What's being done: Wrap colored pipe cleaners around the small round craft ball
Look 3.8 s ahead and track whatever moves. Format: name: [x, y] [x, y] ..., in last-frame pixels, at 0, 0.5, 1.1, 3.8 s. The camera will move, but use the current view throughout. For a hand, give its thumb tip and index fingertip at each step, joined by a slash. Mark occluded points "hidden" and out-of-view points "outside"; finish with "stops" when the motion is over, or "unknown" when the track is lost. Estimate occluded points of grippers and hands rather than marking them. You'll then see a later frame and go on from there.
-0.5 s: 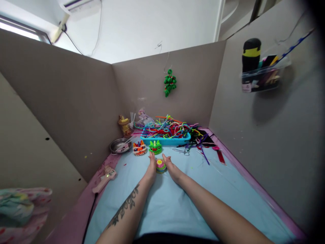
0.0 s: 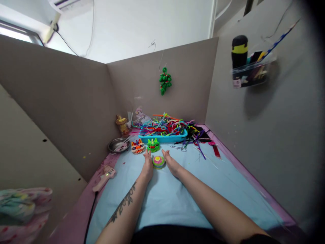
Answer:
right hand: [167, 151]/[159, 149] [161, 154]/[154, 152] [159, 155]/[155, 152] [157, 162]/[157, 152]

